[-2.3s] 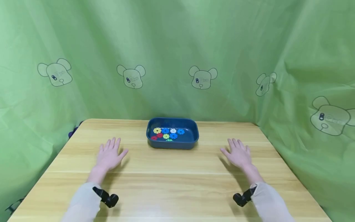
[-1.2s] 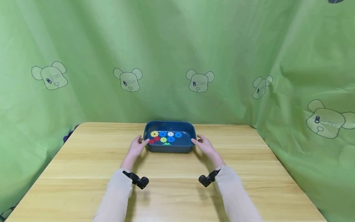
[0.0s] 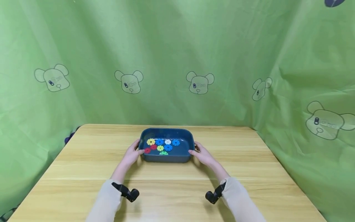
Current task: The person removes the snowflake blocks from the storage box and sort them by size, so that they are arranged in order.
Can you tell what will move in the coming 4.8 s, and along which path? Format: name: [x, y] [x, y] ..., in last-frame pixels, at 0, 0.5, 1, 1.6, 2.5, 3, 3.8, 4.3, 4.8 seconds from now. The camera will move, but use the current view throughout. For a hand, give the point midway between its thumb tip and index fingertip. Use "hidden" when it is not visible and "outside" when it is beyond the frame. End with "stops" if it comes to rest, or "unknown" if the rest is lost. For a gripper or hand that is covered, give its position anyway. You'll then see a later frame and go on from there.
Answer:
dark blue storage box: [167, 145] [163, 152] [160, 157] [158, 161] stops
blue snowflake block: [168, 148] [165, 154] [162, 159] [160, 163] stops
blue snowflake block: [160, 142] [156, 148] [152, 153] [151, 156] stops
yellow snowflake block: [151, 142] [146, 148] [143, 153] [141, 156] stops
green snowflake block: [164, 154] [160, 161] [157, 167] [155, 172] stops
left hand: [151, 144] [147, 150] [142, 155] unknown
right hand: [200, 145] [198, 151] [195, 156] [194, 161] [189, 143] [172, 150] [170, 159] [169, 160] [170, 163]

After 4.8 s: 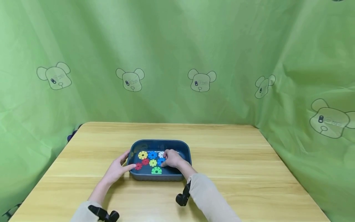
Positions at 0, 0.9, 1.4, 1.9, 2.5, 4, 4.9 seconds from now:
blue snowflake block: [161, 162] [173, 144] [196, 146] [199, 158] [197, 159] stops
right hand: [171, 161] [183, 142] [206, 144] [209, 154] [208, 156] [189, 137] [162, 147]

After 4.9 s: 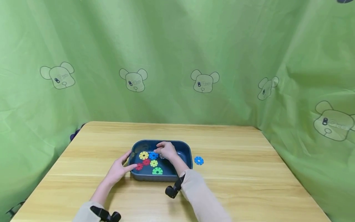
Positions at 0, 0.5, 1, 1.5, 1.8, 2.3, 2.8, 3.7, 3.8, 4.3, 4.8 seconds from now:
blue snowflake block: [153, 156] [153, 156] [153, 155] [153, 156] [153, 156] [154, 155] [155, 152] [179, 138] [183, 138] [204, 147] [210, 158]
right hand: [165, 147] [164, 151] [163, 153] [163, 155] [163, 155] [165, 154] [167, 149] [190, 137] [195, 137] [215, 145] [220, 155]

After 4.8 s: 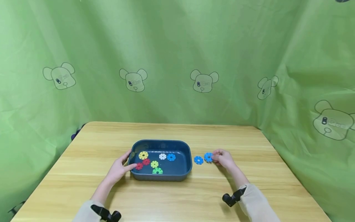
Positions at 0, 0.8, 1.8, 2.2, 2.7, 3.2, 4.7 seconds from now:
right hand: [220, 155] [219, 158] [216, 144] [201, 138] [178, 138] [158, 144] [155, 155]

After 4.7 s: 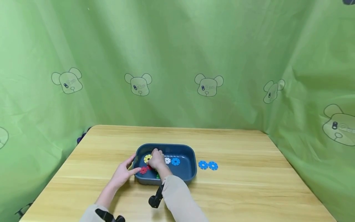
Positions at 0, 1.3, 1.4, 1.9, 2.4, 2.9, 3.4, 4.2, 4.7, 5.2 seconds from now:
yellow snowflake block: [148, 159] [163, 148] [167, 147] [191, 144] [211, 154] [222, 163] [223, 166] stops
right hand: [159, 159] [174, 146] [179, 145] [202, 143] [222, 153] [233, 162] [234, 165] [235, 164] [230, 154] [209, 146]

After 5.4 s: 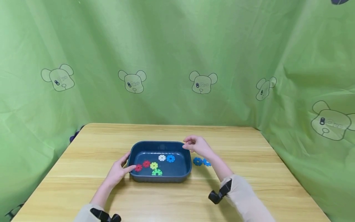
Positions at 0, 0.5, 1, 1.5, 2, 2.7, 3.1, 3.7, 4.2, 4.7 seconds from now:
green snowflake block: [157, 173] [157, 173] [157, 173] [157, 172] [158, 168] [164, 161] [173, 152] [193, 148] [213, 151] [226, 156]
right hand: [192, 144] [172, 156] [167, 169] [167, 170] [169, 167] [175, 159] [184, 150] [205, 146] [224, 148] [237, 154]

